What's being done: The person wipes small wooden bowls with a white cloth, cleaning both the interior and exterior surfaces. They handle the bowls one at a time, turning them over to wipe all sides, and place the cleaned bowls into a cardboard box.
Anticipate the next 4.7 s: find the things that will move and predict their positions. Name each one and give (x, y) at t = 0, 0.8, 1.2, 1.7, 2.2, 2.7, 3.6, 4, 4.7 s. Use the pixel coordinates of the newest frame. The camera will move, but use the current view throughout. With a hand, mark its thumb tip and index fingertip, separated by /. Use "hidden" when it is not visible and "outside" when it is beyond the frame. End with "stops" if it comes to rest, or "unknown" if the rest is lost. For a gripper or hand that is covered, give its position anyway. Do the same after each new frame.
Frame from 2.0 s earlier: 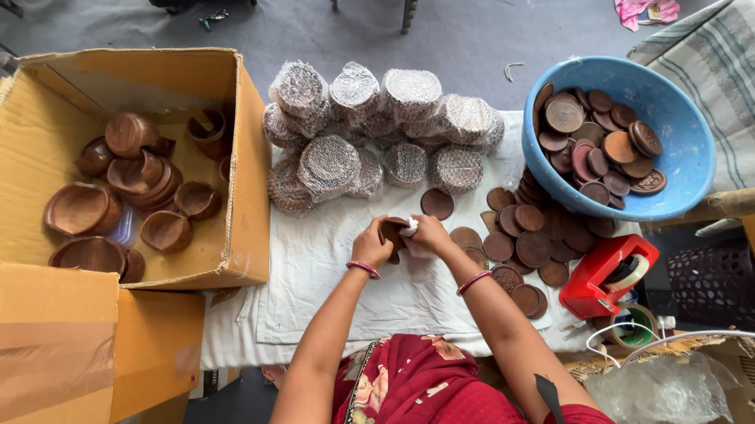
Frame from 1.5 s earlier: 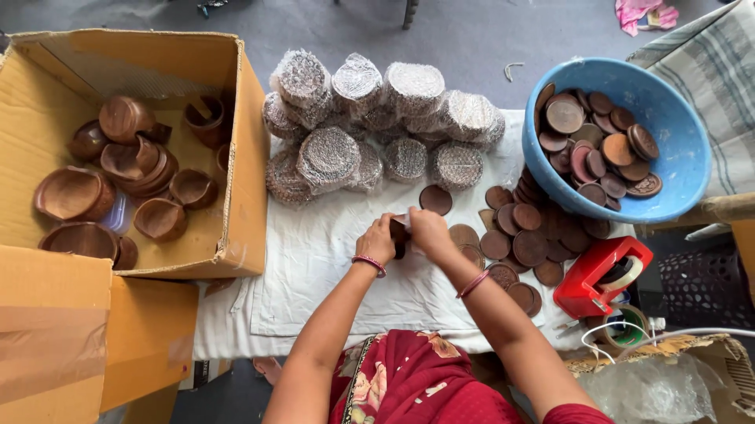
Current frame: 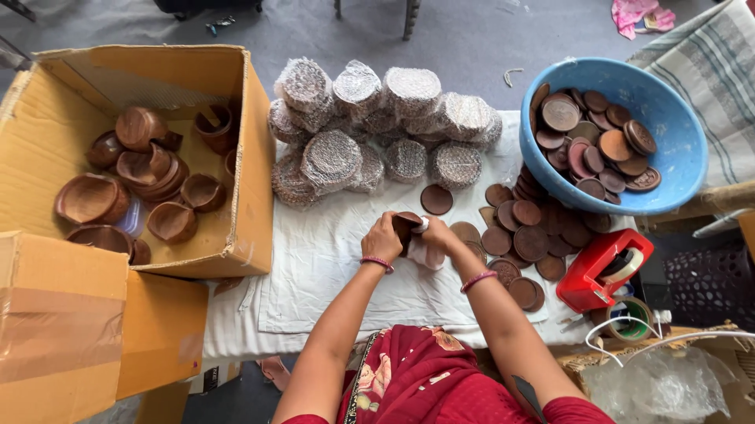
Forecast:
small notched wooden bowl: (405, 231) (395, 237) (389, 230) (390, 243) (406, 223) (382, 260) (392, 244) (400, 240) (388, 232)
white wiping cloth: (422, 245) (401, 220) (397, 255) (396, 226) (416, 212) (388, 246) (395, 241) (417, 214) (389, 218)
left hand: (393, 230)/(394, 214) (388, 230)/(385, 209) (381, 228)/(377, 208) (392, 229)/(392, 222) (386, 230)/(381, 224) (375, 233)/(379, 231) (379, 235)/(381, 232) (381, 236)/(379, 227) (377, 228)/(378, 223)
right hand: (415, 236)/(414, 227) (405, 226)/(406, 209) (396, 224)/(394, 219) (399, 231)/(392, 211) (406, 224)/(416, 205) (388, 267)/(387, 238) (390, 265)/(394, 225) (414, 220)/(420, 206) (385, 208)/(399, 191)

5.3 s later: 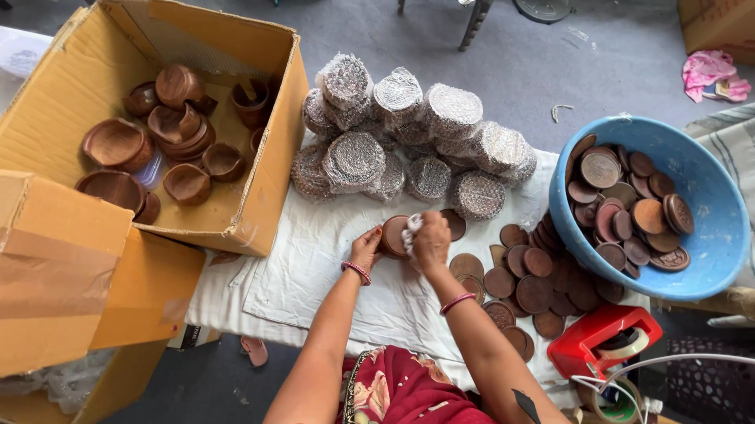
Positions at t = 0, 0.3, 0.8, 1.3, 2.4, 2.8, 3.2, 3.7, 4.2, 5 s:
small notched wooden bowl: (398, 236) (397, 237) (381, 243) (380, 249) (398, 243) (423, 245) (425, 245) (421, 233) (430, 243) (412, 242)
white wiping cloth: (412, 232) (401, 236) (384, 233) (383, 244) (413, 232) (438, 217) (434, 226) (423, 235) (428, 253) (410, 272)
left hand: (379, 229)/(383, 225) (378, 230)/(383, 228) (378, 235)/(384, 229) (380, 238)/(385, 234) (377, 235)/(384, 235) (406, 216)/(422, 223) (405, 218)/(431, 224) (370, 200)/(420, 212) (432, 238)/(427, 239) (365, 227)/(387, 226)
right hand: (418, 222)/(423, 216) (408, 225)/(409, 216) (389, 226)/(393, 211) (388, 235)/(390, 224) (404, 239)/(423, 215) (432, 220)/(440, 206) (412, 236)/(416, 221) (405, 251)/(407, 235) (441, 223)/(420, 228) (413, 244)/(415, 231)

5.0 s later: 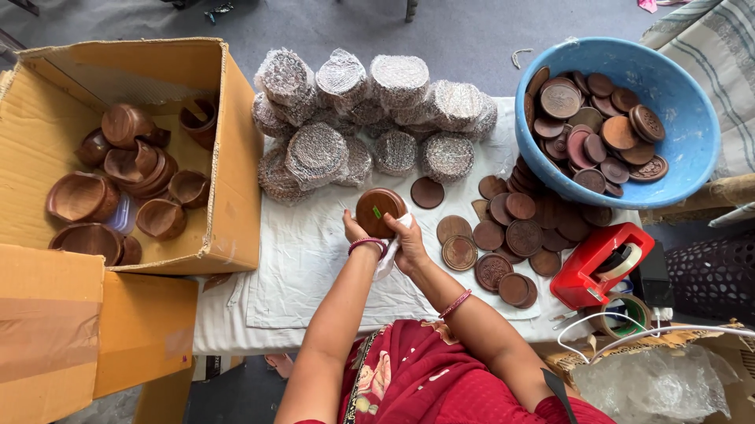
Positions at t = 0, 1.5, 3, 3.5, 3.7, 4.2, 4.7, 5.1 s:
small notched wooden bowl: (381, 212) (356, 200) stops
white wiping cloth: (393, 241) (417, 192) (400, 212) (399, 211) (385, 218) (396, 212) (396, 209) (401, 206)
round dark wooden coaster: (427, 193) hidden (394, 230) (397, 224) (398, 221) (394, 228) stops
left hand: (344, 211)/(366, 205) (362, 207)/(368, 209) (366, 217)/(405, 216) (367, 216)/(404, 215) (362, 215)/(398, 207) (366, 215)/(401, 210) (365, 217)/(399, 215) (385, 222)/(398, 215)
right hand: (387, 214)/(388, 201) (418, 192)/(426, 183) (389, 215)/(406, 189) (386, 215)/(404, 191) (375, 231)/(385, 207) (395, 217)/(398, 196) (391, 217)/(397, 196) (392, 215)/(405, 196)

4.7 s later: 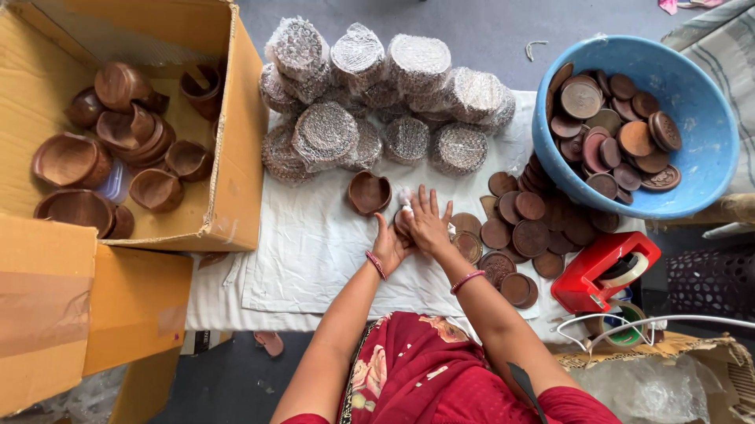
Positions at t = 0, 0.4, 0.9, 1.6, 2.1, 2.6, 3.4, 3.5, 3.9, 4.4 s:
white wiping cloth: (407, 206) (413, 203) (404, 223) (398, 218) (399, 223) (400, 225) (405, 221) (401, 214) stops
left hand: (375, 212)/(410, 212) (396, 219)/(409, 212) (373, 209)/(405, 208) (378, 210)/(407, 213) (378, 216)/(406, 221) (376, 214)/(409, 213) (390, 215)/(405, 210) stops
right hand: (402, 214)/(409, 192) (404, 213)/(417, 193) (396, 242)/(402, 215) (393, 237)/(402, 209) (394, 237)/(405, 211) (395, 238)/(405, 211) (401, 244)/(413, 218) (393, 238)/(404, 213) (400, 231)/(413, 208) (399, 231)/(410, 206)

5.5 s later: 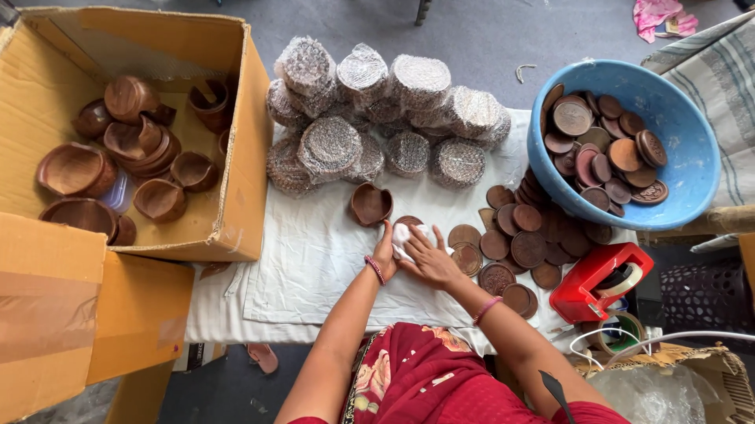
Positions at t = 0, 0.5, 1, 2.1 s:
right hand: (403, 261)/(405, 238) (407, 264)/(408, 239) (410, 262)/(411, 238) (409, 238)/(410, 229)

